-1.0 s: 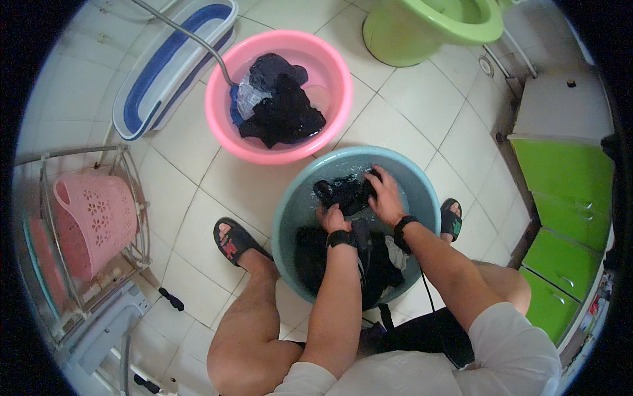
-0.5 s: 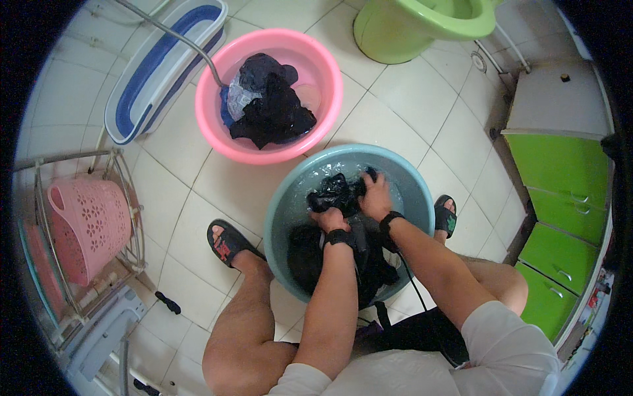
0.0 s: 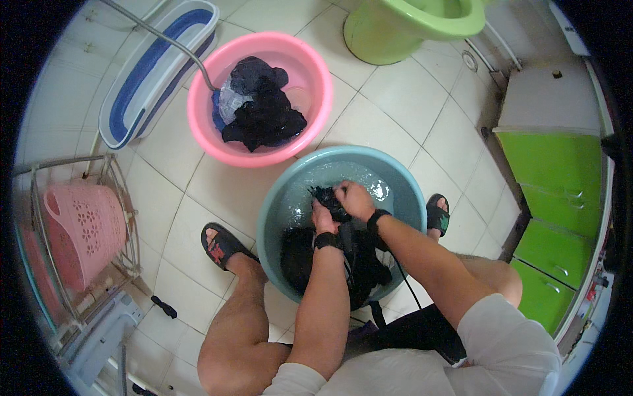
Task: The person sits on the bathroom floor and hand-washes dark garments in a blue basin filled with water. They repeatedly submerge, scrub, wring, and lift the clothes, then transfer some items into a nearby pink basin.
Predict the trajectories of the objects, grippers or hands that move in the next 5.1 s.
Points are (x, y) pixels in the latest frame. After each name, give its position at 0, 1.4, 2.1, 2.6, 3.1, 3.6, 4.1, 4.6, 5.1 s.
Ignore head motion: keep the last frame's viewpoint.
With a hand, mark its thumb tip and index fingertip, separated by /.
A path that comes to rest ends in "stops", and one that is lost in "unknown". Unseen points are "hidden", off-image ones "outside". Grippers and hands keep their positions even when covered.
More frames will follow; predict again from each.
right hand: (335, 189)/(340, 189) (336, 186)/(340, 191) (337, 181)/(341, 174) (328, 194)/(336, 201) (331, 202)/(332, 196) (345, 190)/(350, 174) (337, 184)/(339, 177) (327, 195)/(331, 190) (326, 202)/(329, 191)

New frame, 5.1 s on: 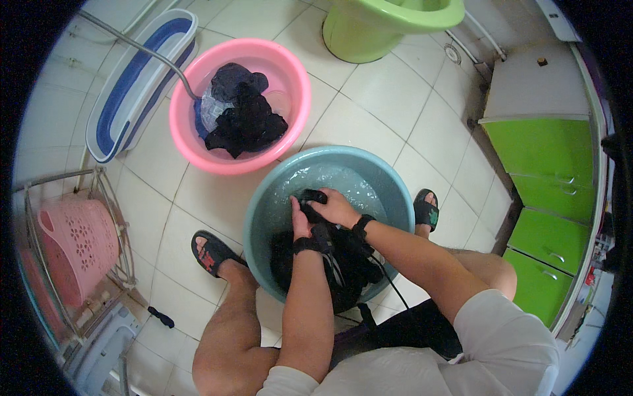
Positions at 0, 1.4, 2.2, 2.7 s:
small black garment: (312, 203) (313, 199) (336, 201) (358, 209)
left hand: (293, 196)/(310, 192) (300, 191)/(314, 193) (336, 218)/(317, 184) (327, 213)/(329, 177)
right hand: (312, 203)/(315, 192) (318, 202)/(317, 194) (343, 197)/(350, 192) (379, 203)/(381, 211)

